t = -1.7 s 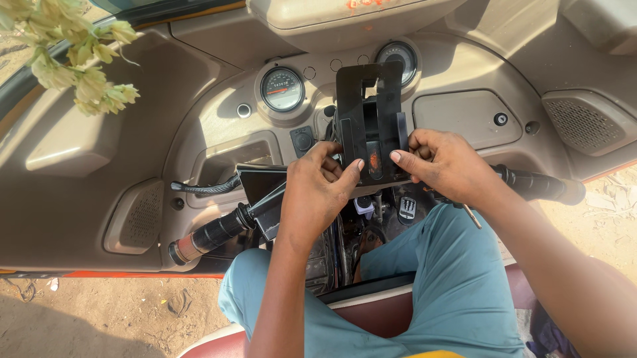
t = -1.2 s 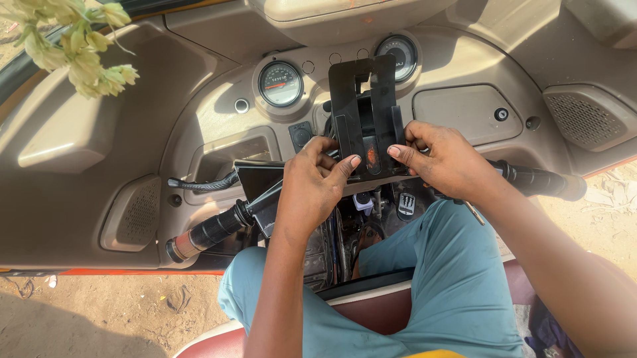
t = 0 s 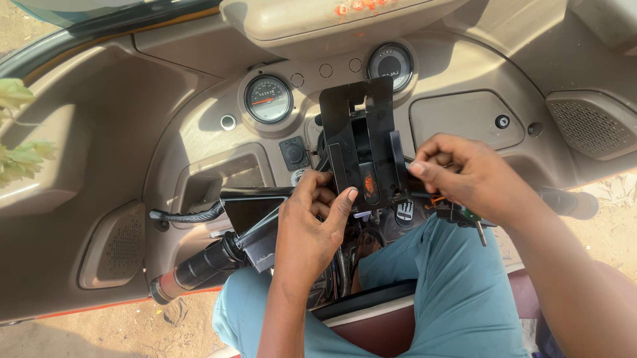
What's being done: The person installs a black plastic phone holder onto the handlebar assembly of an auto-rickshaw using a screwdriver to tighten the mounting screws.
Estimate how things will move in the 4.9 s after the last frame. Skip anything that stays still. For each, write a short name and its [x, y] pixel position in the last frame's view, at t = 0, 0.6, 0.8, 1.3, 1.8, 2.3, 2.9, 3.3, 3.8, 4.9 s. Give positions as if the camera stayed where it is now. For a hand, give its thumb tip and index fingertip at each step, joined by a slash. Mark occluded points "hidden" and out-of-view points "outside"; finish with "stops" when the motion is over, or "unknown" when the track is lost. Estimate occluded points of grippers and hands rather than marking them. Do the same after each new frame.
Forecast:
green-handled screwdriver: [478, 227] [506, 227] [496, 223] [474, 205] [467, 204] [478, 203] [447, 184] [460, 189] [449, 190] [455, 187]
right hand: [416, 167]/[419, 171] [606, 258]/[624, 263] [595, 263]/[614, 270] [569, 220]/[573, 236] [555, 231]/[557, 238] [558, 220]/[572, 233] [573, 163]/[520, 185] [573, 185]/[538, 188] [582, 166]/[526, 184] [595, 147]/[532, 171]

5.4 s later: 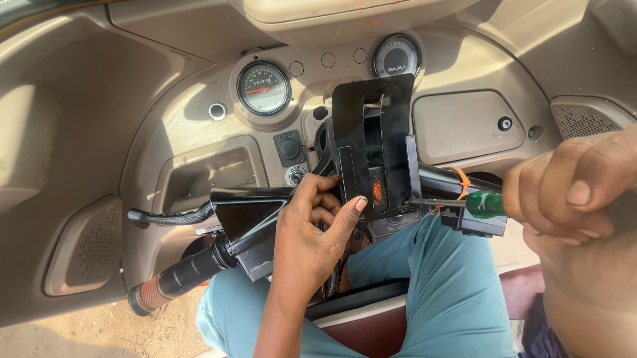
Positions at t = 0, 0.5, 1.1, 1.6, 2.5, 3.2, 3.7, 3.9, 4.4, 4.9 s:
black plastic phone holder: [374, 147] [375, 148] [374, 146] [373, 147] [373, 140] [374, 143] [372, 137] stops
green-handled screwdriver: [482, 205] [479, 208] [475, 218] [484, 222] [511, 231] [498, 245] [528, 273] [521, 258] [520, 242] [497, 229]
left hand: [364, 201]/[342, 188] [364, 201]/[340, 189] [362, 200]/[339, 188] [360, 198]/[338, 183] [372, 176]/[372, 134] [383, 184]/[393, 150] [394, 216]/[429, 191] [399, 214]/[426, 187] [390, 211]/[426, 183] [388, 210]/[424, 184]
right hand: [630, 199]/[580, 199] [624, 193]/[574, 193] outside/[562, 228] outside/[580, 211] outside/[630, 157] outside/[548, 199] outside/[588, 237] outside/[598, 224] outside/[593, 215] outside/[571, 198]

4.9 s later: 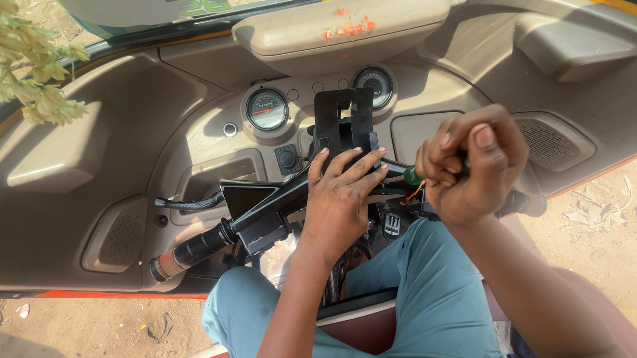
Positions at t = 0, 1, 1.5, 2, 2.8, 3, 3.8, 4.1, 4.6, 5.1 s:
green-handled screwdriver: [411, 176] [425, 181] [419, 177] [422, 182] [336, 226] [318, 193] [324, 187] [330, 190] stops
left hand: [360, 194]/[385, 171] [337, 171]/[316, 156] [334, 180]/[317, 165] [335, 179]/[316, 164] [344, 228]/[339, 214] [334, 193]/[312, 183] [334, 188]/[326, 185] [337, 195]/[329, 186] stops
right hand: [485, 133]/[454, 153] [529, 160]/[497, 163] [504, 143]/[474, 153] [518, 166]/[488, 173] [395, 204]/[404, 175] [371, 199]/[384, 181] [380, 203]/[379, 188] [377, 203]/[382, 185] [391, 196]/[374, 187] [385, 207]/[376, 185]

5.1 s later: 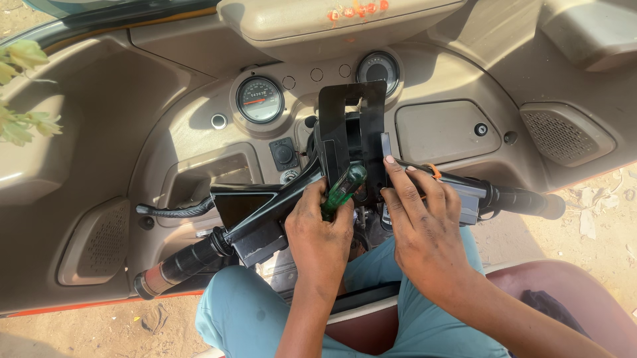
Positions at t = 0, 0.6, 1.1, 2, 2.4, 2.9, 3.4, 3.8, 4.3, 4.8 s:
green-handled screwdriver: [340, 193] [344, 190] [348, 193] [350, 191] [354, 193] [353, 192] [349, 190] [329, 223] [342, 158] [345, 154]
left hand: [347, 197]/[333, 185] [348, 198]/[333, 185] [347, 197]/[330, 182] [349, 197]/[327, 182] [353, 196]/[330, 183] [350, 192]/[331, 183] [349, 194]/[328, 182] [354, 222]/[334, 209] [349, 177]/[374, 170] [353, 171]/[372, 168]
right hand: [399, 213]/[388, 188] [407, 207]/[391, 192] [396, 217]/[389, 186] [413, 232]/[397, 190] [409, 213]/[392, 192] [404, 213]/[393, 192] [398, 223]/[388, 190] [447, 226]/[438, 192] [425, 160]/[449, 117] [420, 156]/[447, 114]

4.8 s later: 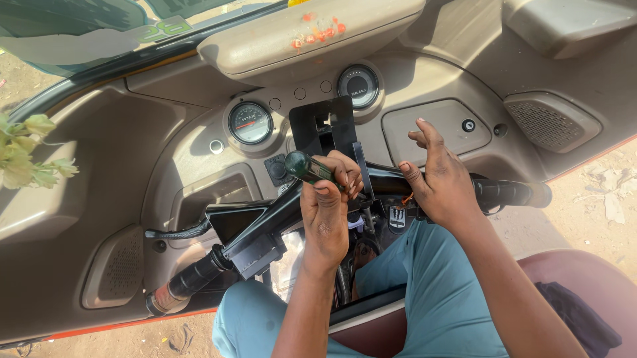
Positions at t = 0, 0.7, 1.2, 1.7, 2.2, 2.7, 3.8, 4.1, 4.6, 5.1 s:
green-handled screwdriver: [316, 172] [367, 167] [389, 165] [389, 167] [399, 169] [401, 172] [416, 169] [420, 181] [428, 198] [417, 210]
left hand: [320, 187]/[344, 181] [369, 188]/[385, 189] [372, 174]/[388, 195] [366, 171]/[396, 188] [376, 176]/[409, 180] [380, 174]/[406, 190] [387, 171]/[416, 183] [400, 161]/[393, 206] [406, 203]/[427, 190] [412, 220]/[434, 210]
right hand: [400, 163]/[423, 119] [409, 165]/[421, 126] [389, 190]/[376, 139] [382, 185]/[380, 145] [392, 191]/[394, 150] [392, 192]/[398, 153] [388, 187]/[432, 151] [396, 200]/[420, 155] [423, 200]/[465, 184] [437, 234]/[415, 198]

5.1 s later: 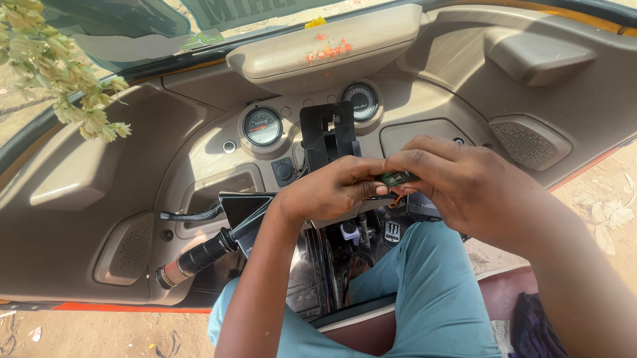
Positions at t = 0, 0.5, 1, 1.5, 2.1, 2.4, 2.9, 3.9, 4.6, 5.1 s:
green-handled screwdriver: [395, 179] [390, 173] [397, 165] [383, 171] [384, 169] [383, 175] [396, 162] [391, 195] [405, 182] [392, 172]
left hand: [392, 191]/[410, 186] [392, 194]/[393, 184] [387, 191]/[402, 159] [401, 192]/[412, 170] [373, 178]/[405, 152] [377, 178]/[408, 158] [403, 192]/[407, 173] [389, 208]/[408, 194] [399, 211]/[421, 183] [409, 182]/[409, 171]
right hand: [407, 192]/[391, 163] [389, 190]/[387, 155] [382, 179]/[415, 159] [388, 181]/[407, 161] [407, 180]/[373, 148] [394, 188]/[383, 152] [358, 174]/[408, 158] [398, 219]/[378, 184] [371, 223]/[359, 189] [393, 113]/[376, 142]

